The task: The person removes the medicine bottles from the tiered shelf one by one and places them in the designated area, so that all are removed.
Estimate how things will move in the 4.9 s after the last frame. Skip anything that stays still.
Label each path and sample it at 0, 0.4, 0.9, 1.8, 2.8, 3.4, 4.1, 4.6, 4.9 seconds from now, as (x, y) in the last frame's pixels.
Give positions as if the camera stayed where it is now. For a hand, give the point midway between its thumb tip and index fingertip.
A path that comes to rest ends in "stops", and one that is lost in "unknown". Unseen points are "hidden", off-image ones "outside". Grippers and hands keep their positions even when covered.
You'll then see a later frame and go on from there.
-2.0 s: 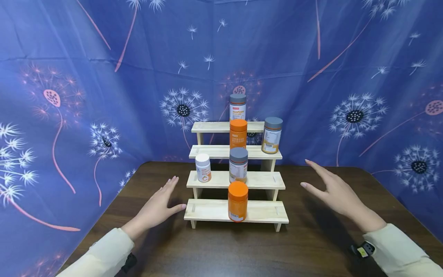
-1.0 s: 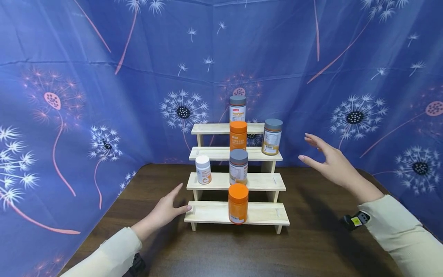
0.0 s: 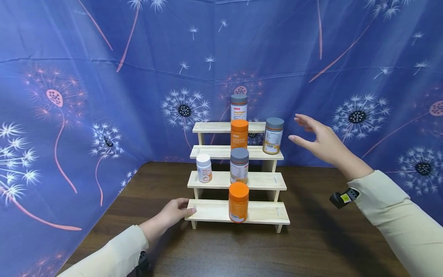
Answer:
gray-lidded bottle with white and yellow label: (239, 109) (239, 109) (239, 109) (239, 109) (238, 108) (238, 108) (240, 106) (242, 104) (246, 101)

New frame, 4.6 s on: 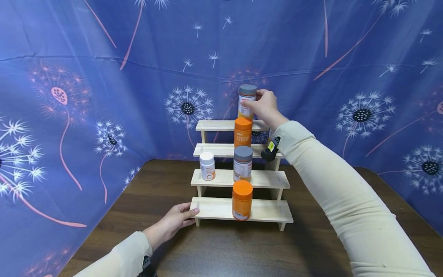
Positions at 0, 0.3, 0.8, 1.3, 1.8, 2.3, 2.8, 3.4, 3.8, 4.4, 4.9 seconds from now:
gray-lidded bottle with white and yellow label: (246, 102) (250, 99) (260, 97) (271, 93) (286, 91) (299, 95) (307, 105) (317, 120) (324, 129) (331, 142) (336, 150)
right hand: (252, 96) (256, 92) (264, 90) (275, 85) (291, 82) (305, 87) (315, 96) (325, 112) (331, 123) (340, 137) (348, 146)

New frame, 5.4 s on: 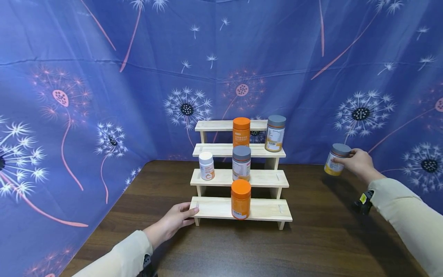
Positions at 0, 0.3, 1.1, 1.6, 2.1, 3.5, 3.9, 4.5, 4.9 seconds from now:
gray-lidded bottle with white and yellow label: (337, 159) (339, 164) (338, 172) stops
right hand: (349, 156) (352, 162) (351, 169) (352, 170) (351, 169) (354, 153) (353, 147) (338, 143) (327, 139)

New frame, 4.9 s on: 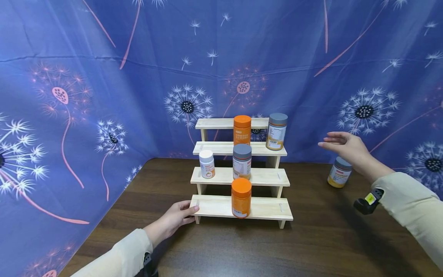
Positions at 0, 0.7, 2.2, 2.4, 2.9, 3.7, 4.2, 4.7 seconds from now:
gray-lidded bottle with white and amber label: (276, 132) (276, 132) (276, 132) (277, 132) (277, 133) (289, 134) (297, 134) (303, 138)
right hand: (330, 138) (306, 132) (282, 131) (283, 132) (282, 134) (293, 134) (303, 134) (307, 138)

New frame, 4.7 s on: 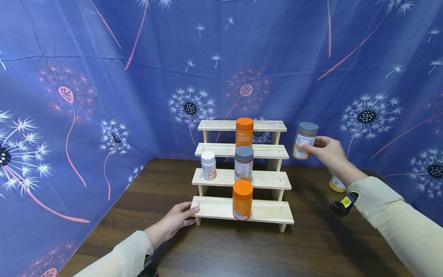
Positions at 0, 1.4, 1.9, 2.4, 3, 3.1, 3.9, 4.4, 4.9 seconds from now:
gray-lidded bottle with white and amber label: (305, 141) (316, 157) (318, 163) (321, 168) (322, 173) stops
right hand: (310, 141) (320, 158) (323, 165) (326, 172) (327, 178) (327, 178) (327, 181) (330, 178) (335, 175)

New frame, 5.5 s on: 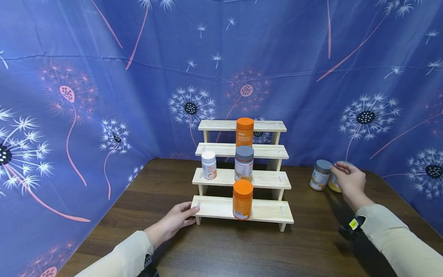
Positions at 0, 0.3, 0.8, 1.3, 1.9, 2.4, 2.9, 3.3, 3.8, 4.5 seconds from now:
right hand: (340, 165) (342, 160) (335, 154) (326, 152) (316, 148) (309, 145) (298, 139) (288, 139) (274, 138) (256, 138)

